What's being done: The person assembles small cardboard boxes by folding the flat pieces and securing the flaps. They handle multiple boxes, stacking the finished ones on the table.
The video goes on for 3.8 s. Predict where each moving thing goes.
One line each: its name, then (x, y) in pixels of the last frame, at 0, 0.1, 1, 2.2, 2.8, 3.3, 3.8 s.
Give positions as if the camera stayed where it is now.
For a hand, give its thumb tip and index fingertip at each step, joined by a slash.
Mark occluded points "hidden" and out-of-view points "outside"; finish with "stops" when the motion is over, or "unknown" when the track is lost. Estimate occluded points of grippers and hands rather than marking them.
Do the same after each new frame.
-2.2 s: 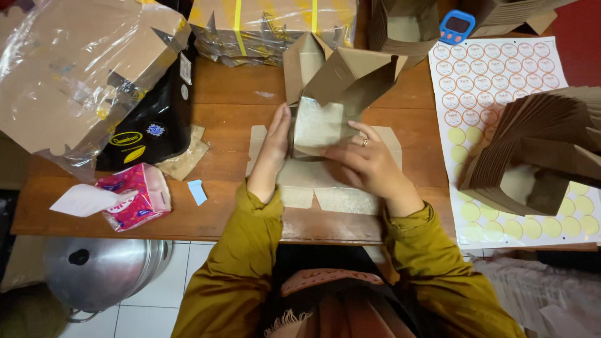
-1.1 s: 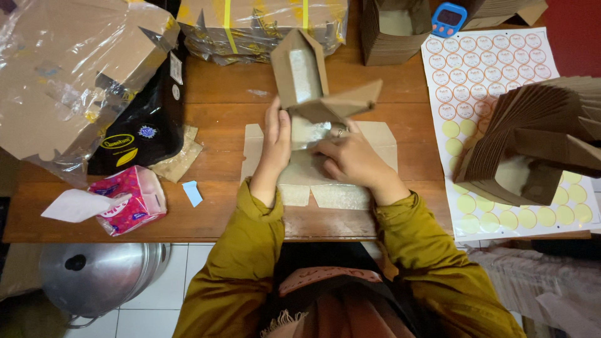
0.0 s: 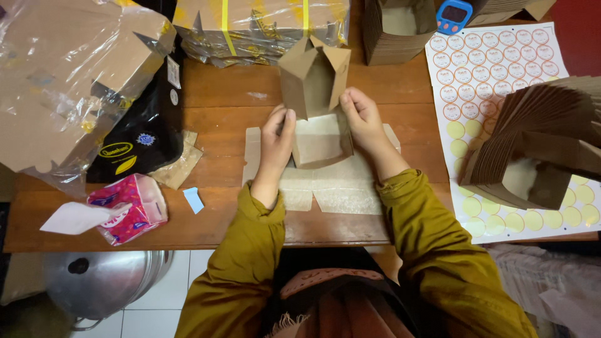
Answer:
open brown cardboard box (nested): (317, 108) (318, 106) (319, 119) (320, 131) (323, 131) stops
left hand: (291, 114)/(297, 109) (289, 112)/(289, 100) (285, 123)/(282, 105) (295, 116)/(300, 112) (300, 120)/(303, 103) (304, 120)/(301, 101) (305, 99)/(313, 77)
right hand: (347, 95)/(339, 105) (344, 95)/(337, 100) (340, 109)/(335, 94) (341, 113)/(331, 117) (338, 114)/(329, 112) (338, 119)/(329, 110) (351, 94)/(335, 74)

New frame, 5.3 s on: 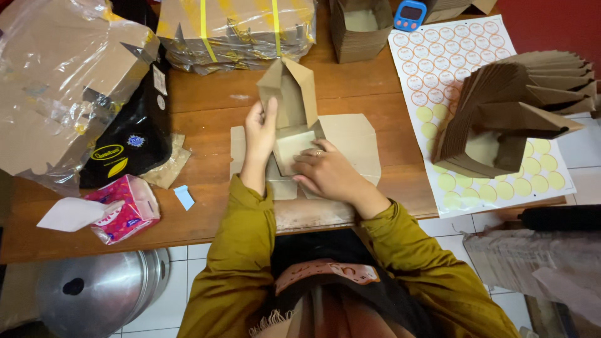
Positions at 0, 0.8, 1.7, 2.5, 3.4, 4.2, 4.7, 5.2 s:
open brown cardboard box (nested): (292, 117) (393, 78) (434, 70) stops
flat die-cut cardboard box blank: (346, 150) (346, 150) (346, 150) (284, 131) (281, 120) (271, 113) (277, 121) (280, 124)
left hand: (272, 99)/(277, 101) (360, 118)/(349, 77) (307, 120)/(309, 94) (254, 136)/(250, 121) (251, 129)/(248, 115) (258, 146)/(263, 137) (249, 133)/(252, 135) (248, 131)/(244, 123)
right hand: (293, 177)/(295, 169) (362, 140)/(360, 139) (318, 131)/(324, 117) (275, 139)/(275, 121) (272, 136)/(268, 115) (279, 121)/(274, 112) (279, 139)/(268, 120) (271, 149)/(267, 121)

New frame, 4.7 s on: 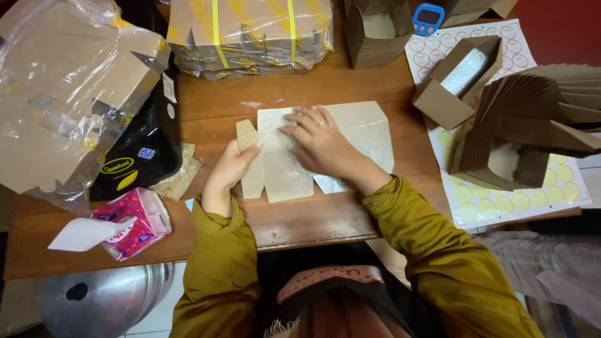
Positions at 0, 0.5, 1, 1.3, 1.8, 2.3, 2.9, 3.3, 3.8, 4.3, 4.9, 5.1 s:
flat die-cut cardboard box blank: (315, 150) (315, 151) (315, 149) (313, 151) (317, 151) (316, 147) (322, 149) (328, 150) (336, 150) stops
left hand: (263, 142)/(265, 144) (262, 141)/(256, 131) (267, 147)/(258, 126) (270, 148)/(259, 125) (259, 139)/(238, 107) (263, 141)/(268, 144) (261, 144)/(252, 135) (277, 144)/(262, 139) (281, 148)/(262, 129) (300, 138)/(267, 119) (288, 140)/(267, 118) (271, 139)/(259, 114)
right hand: (295, 150)/(284, 131) (287, 159)/(282, 131) (288, 141)/(286, 109) (287, 142)/(285, 111) (301, 122)/(294, 116) (303, 120)/(293, 105) (294, 166)/(280, 149) (298, 165)/(281, 148) (299, 166)/(282, 147) (296, 165)/(281, 150) (298, 168)/(284, 148) (296, 159)/(281, 144)

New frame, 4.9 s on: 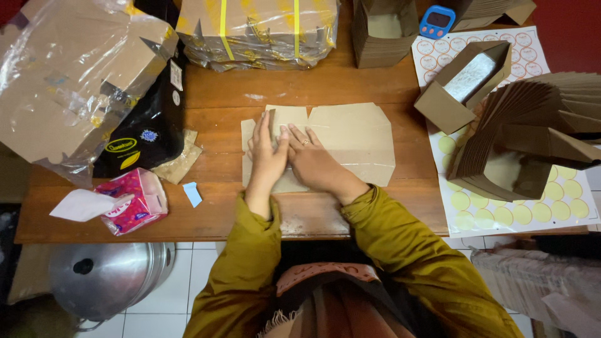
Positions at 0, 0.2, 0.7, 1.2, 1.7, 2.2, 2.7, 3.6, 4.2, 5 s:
flat die-cut cardboard box blank: (328, 146) (327, 147) (327, 147) (326, 148) (329, 149) (318, 147) (316, 149) (330, 145) (332, 144) (295, 127)
left hand: (286, 134)/(267, 111) (270, 132)/(260, 107) (265, 130)/(263, 113) (265, 131)/(265, 112) (272, 134)/(271, 114) (253, 142)/(246, 108) (250, 135)/(240, 112) (325, 143)/(301, 97) (345, 141)/(318, 106) (233, 144)/(215, 116)
right hand: (294, 162)/(282, 142) (293, 153)/(279, 138) (286, 134)/(283, 105) (286, 135)/(284, 110) (290, 129)/(296, 113) (293, 149)/(285, 125) (304, 167)/(297, 141) (312, 165)/(309, 155) (321, 172)/(306, 151) (357, 117)/(385, 80)

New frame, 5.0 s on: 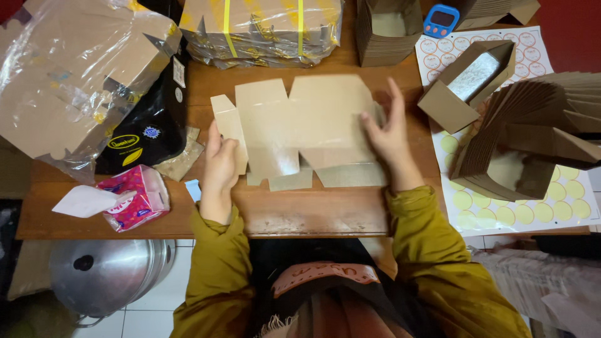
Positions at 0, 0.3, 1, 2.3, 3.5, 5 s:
flat die-cut cardboard box blank: (299, 125) (311, 123) (315, 132) (302, 138) (319, 134) (309, 131)
left hand: (237, 142)/(219, 113) (249, 146)/(233, 120) (314, 168)/(319, 140) (316, 170)/(318, 127) (353, 151)/(353, 120) (348, 154)/(354, 151)
right hand: (361, 115)/(390, 78) (373, 113)/(379, 91) (369, 113)/(366, 101) (353, 103)/(340, 87) (373, 128)/(377, 92) (358, 154)/(363, 152)

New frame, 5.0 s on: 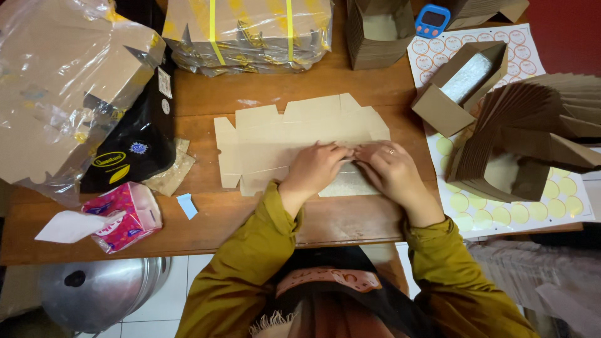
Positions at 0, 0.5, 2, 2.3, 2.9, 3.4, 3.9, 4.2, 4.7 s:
left hand: (343, 161)/(349, 158) (341, 159)/(350, 157) (322, 163)/(326, 165) (319, 156)/(326, 156) (321, 156)/(316, 133) (323, 173)/(306, 134) (302, 174)/(308, 172) (301, 168)/(299, 164) (300, 170)/(295, 147)
right hand: (353, 162)/(358, 160) (356, 165)/(359, 169) (338, 169)/(338, 156) (340, 158)/(340, 150) (338, 156)/(340, 140) (342, 156)/(332, 140) (339, 160)/(334, 150) (311, 166)/(310, 160) (306, 170)/(309, 156)

